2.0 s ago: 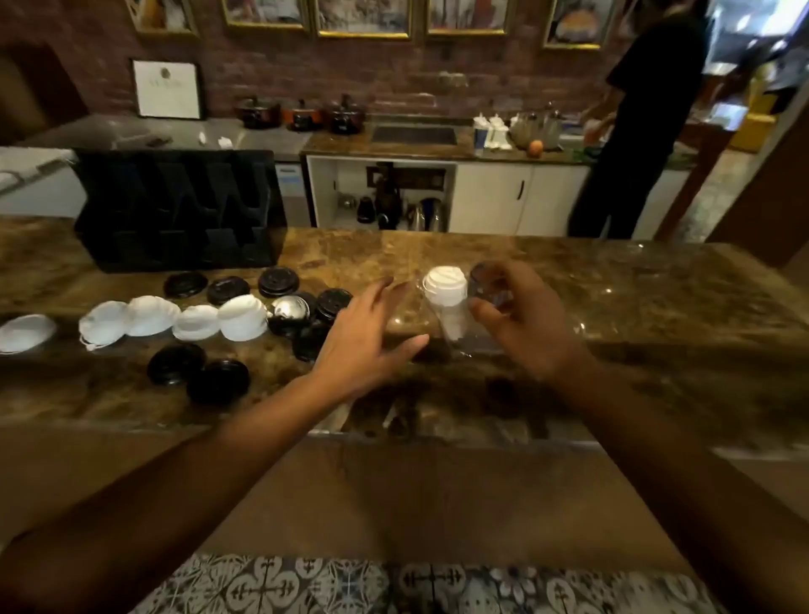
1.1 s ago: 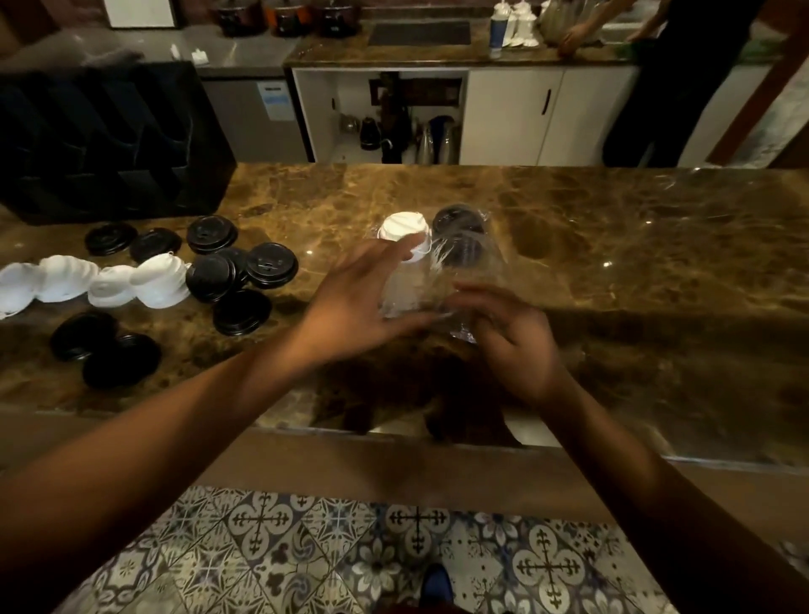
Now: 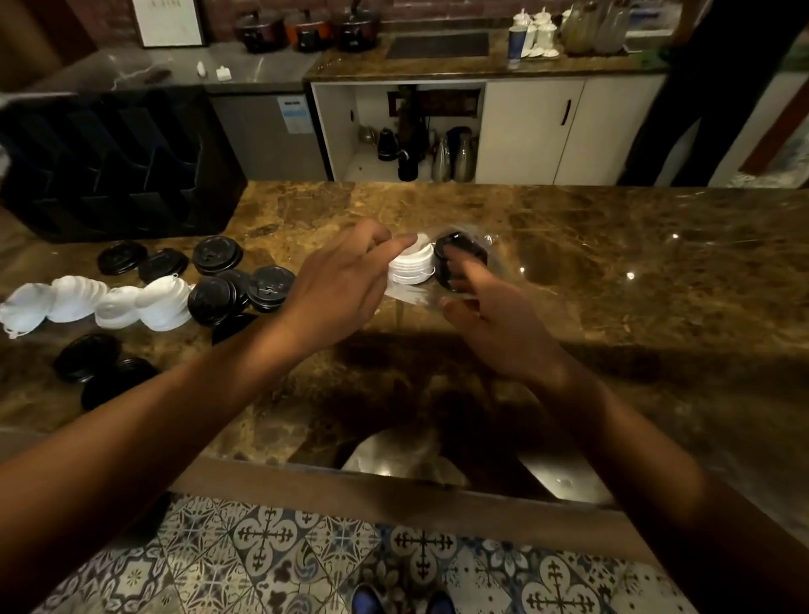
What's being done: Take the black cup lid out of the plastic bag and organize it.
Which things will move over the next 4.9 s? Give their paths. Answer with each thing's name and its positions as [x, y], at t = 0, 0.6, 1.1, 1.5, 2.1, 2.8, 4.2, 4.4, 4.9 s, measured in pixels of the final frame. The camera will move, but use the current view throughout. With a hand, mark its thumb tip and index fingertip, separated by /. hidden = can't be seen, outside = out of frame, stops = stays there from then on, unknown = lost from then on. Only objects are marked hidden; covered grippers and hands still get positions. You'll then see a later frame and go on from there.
clear plastic bag: [449, 272] [478, 279] [479, 278] [492, 278] [495, 271] [473, 246] [508, 271] stops
stack of black cup lids: [458, 258] [439, 258] [445, 252] [447, 260] [452, 275] [449, 259] [356, 227] [332, 237] [265, 270]
left hand: [383, 265]/[404, 232] [393, 251]/[408, 192] [405, 245]/[429, 187] [427, 251]/[443, 196] [426, 258]/[436, 199] [418, 235]/[433, 168] [311, 178]/[350, 172] [292, 206]/[325, 195] [226, 278]/[243, 243]
right hand: [445, 296]/[448, 244] [419, 277]/[431, 245] [429, 277]/[430, 226] [441, 272]/[440, 244] [445, 291]/[446, 243] [447, 281]/[445, 247] [328, 275]/[340, 154] [302, 291]/[317, 191] [246, 271]/[261, 195]

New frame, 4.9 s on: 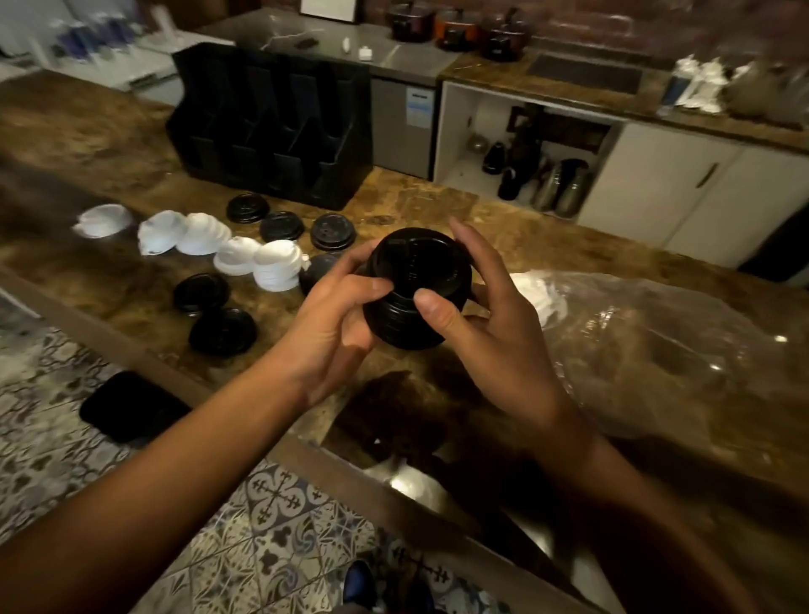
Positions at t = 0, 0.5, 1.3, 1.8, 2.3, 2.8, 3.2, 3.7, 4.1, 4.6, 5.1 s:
stack of black cup lids: [418, 286] [287, 260] [171, 174] [171, 128] [159, 86] [174, 97] [184, 111] [195, 135] stops
left hand: [385, 285]/[400, 249] [255, 265]/[248, 215] [149, 180]/[159, 147] [152, 135]/[157, 110] [142, 88]/[152, 68] [158, 100]/[164, 76] [170, 114]/[173, 95] [180, 128]/[192, 122] [165, 116]/[178, 105] [149, 97]/[155, 83] [211, 132]/[223, 109]
right hand: [422, 292]/[453, 213] [294, 274]/[314, 214] [163, 175]/[196, 136] [166, 132]/[192, 102] [157, 96]/[178, 70] [175, 99]/[193, 80] [186, 102]/[201, 93] [191, 125]/[205, 118] [190, 118]/[201, 103] [170, 98]/[177, 97] [222, 135]/[234, 121]

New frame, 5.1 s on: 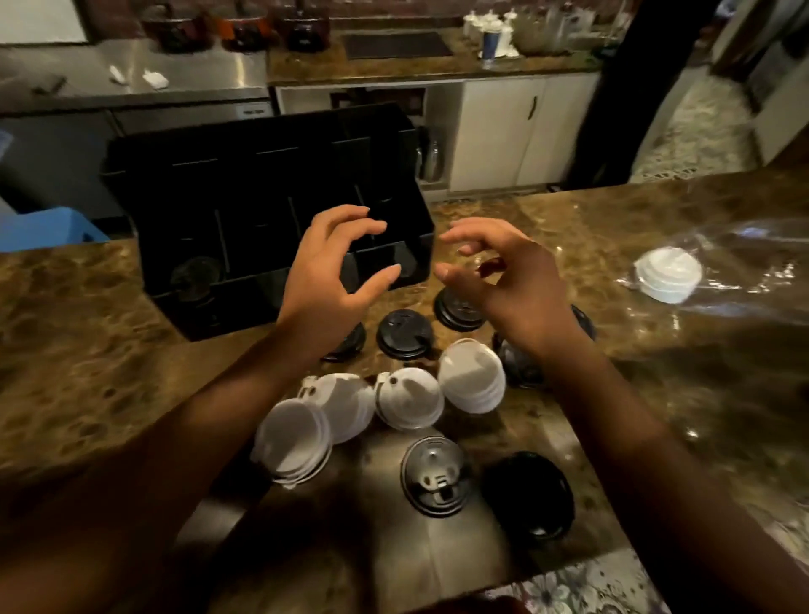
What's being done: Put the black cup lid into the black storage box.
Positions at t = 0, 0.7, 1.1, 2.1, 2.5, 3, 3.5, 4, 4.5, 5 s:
clear plastic bag: [733, 268] [733, 268] [733, 268] outside outside outside outside outside outside outside
stack of white cup lids: [667, 273] [667, 273] [667, 273] [675, 282] [629, 278] [602, 281] [593, 277] [601, 280] [597, 280] [651, 261]
left hand: [393, 267]/[378, 228] [690, 315]/[674, 241] outside outside outside outside outside outside outside outside
right hand: [441, 264]/[444, 238] outside outside [795, 293]/[761, 274] [730, 308]/[682, 258] [696, 313]/[657, 258] [684, 302]/[655, 254] [691, 307]/[661, 254] [686, 293]/[660, 252] [754, 282]/[722, 228]

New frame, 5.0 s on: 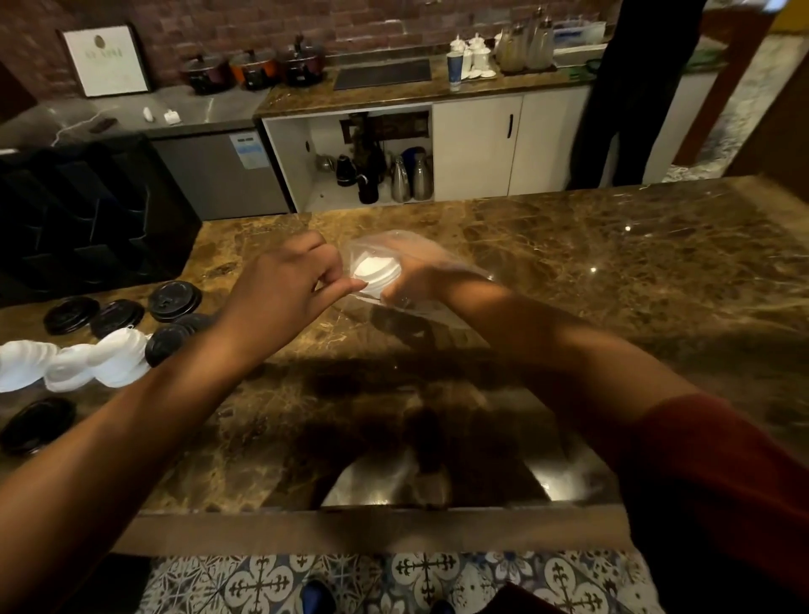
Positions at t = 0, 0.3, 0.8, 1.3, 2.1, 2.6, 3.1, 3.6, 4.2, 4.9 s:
clear plastic bag: [411, 276] [429, 273] [376, 265] stops
stack of white cup lids: [377, 275] [410, 278] [427, 264] [271, 313] outside outside outside outside outside [26, 262]
left hand: [361, 284]/[329, 284] [376, 298]/[364, 275] [345, 253]/[357, 237] [226, 300]/[254, 275] outside outside outside outside outside [3, 243]/[6, 232]
right hand: [381, 296]/[368, 241] [413, 310]/[407, 249] [425, 315]/[432, 226] [252, 374]/[258, 270] outside outside outside outside/[3, 206] [9, 217]/[30, 209] [31, 239]/[44, 225]

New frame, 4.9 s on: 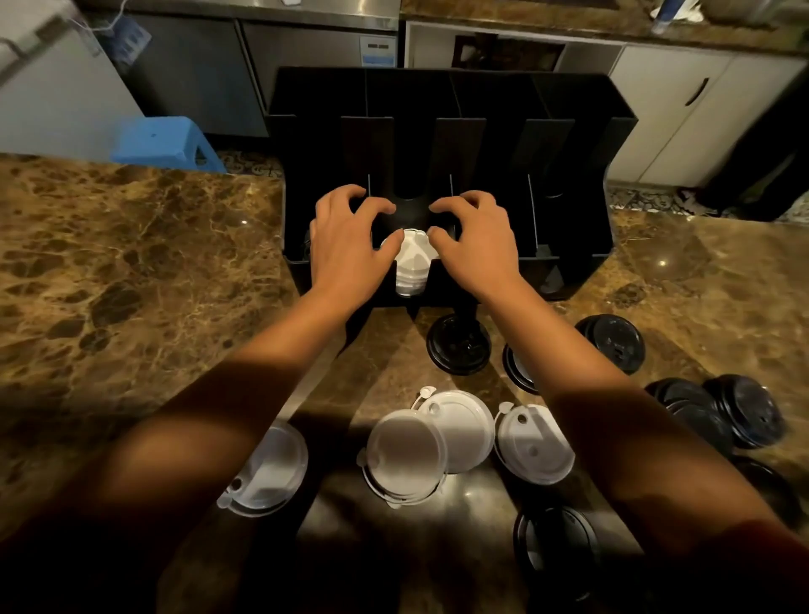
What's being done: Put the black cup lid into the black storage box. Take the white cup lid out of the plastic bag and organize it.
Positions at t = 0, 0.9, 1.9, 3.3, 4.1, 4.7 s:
short stack of white lids: [404, 456] [404, 456] [436, 427] hidden hidden hidden
short stack of white lids: [535, 443] [535, 443] [518, 440] [431, 437] [423, 432] [424, 432]
left hand: [399, 232]/[388, 210] [411, 453]/[389, 401] [455, 472]/[447, 370] [418, 453]/[390, 368] [407, 422]/[418, 398] [431, 453]/[425, 408]
right hand: [432, 229]/[433, 205] [470, 423]/[478, 379] [446, 484]/[471, 377] [429, 486]/[424, 385] [464, 448]/[484, 356] [584, 476]/[622, 420]

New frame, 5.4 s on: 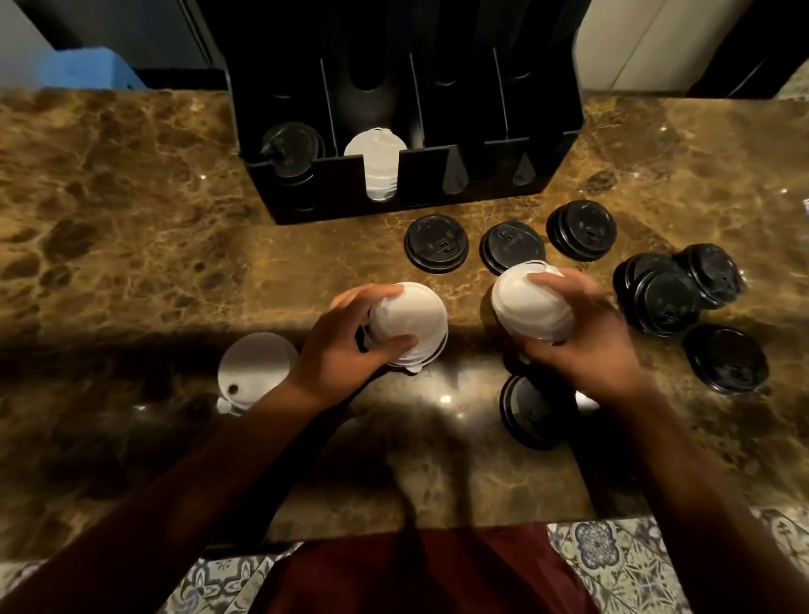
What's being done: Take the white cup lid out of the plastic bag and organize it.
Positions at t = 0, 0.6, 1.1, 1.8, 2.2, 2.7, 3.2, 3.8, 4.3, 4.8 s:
short stack of translucent white lids: [257, 371] [257, 371] [257, 371] [257, 371] [257, 371] [258, 372] [358, 282] [388, 301] [379, 315] [386, 313]
stack of white cup lids: [533, 303] [423, 291] [392, 313] [393, 313] [393, 311] [392, 313] [399, 321] hidden hidden hidden
left hand: [411, 341]/[397, 298] [403, 343]/[386, 275] [386, 336]/[365, 271] [387, 348]/[365, 283] [371, 344]/[342, 279] [288, 388]/[256, 324] [396, 323]/[362, 216] [405, 317]/[383, 235] [381, 316]/[367, 273] [369, 312]/[351, 263]
right hand: [518, 345]/[532, 283] [419, 336]/[432, 270] [386, 365]/[397, 280] [422, 325]/[417, 281] [418, 320]/[415, 275] [426, 327]/[427, 288] [433, 314]/[427, 282] [427, 318]/[428, 274] [417, 318]/[428, 271] [410, 333]/[420, 281]

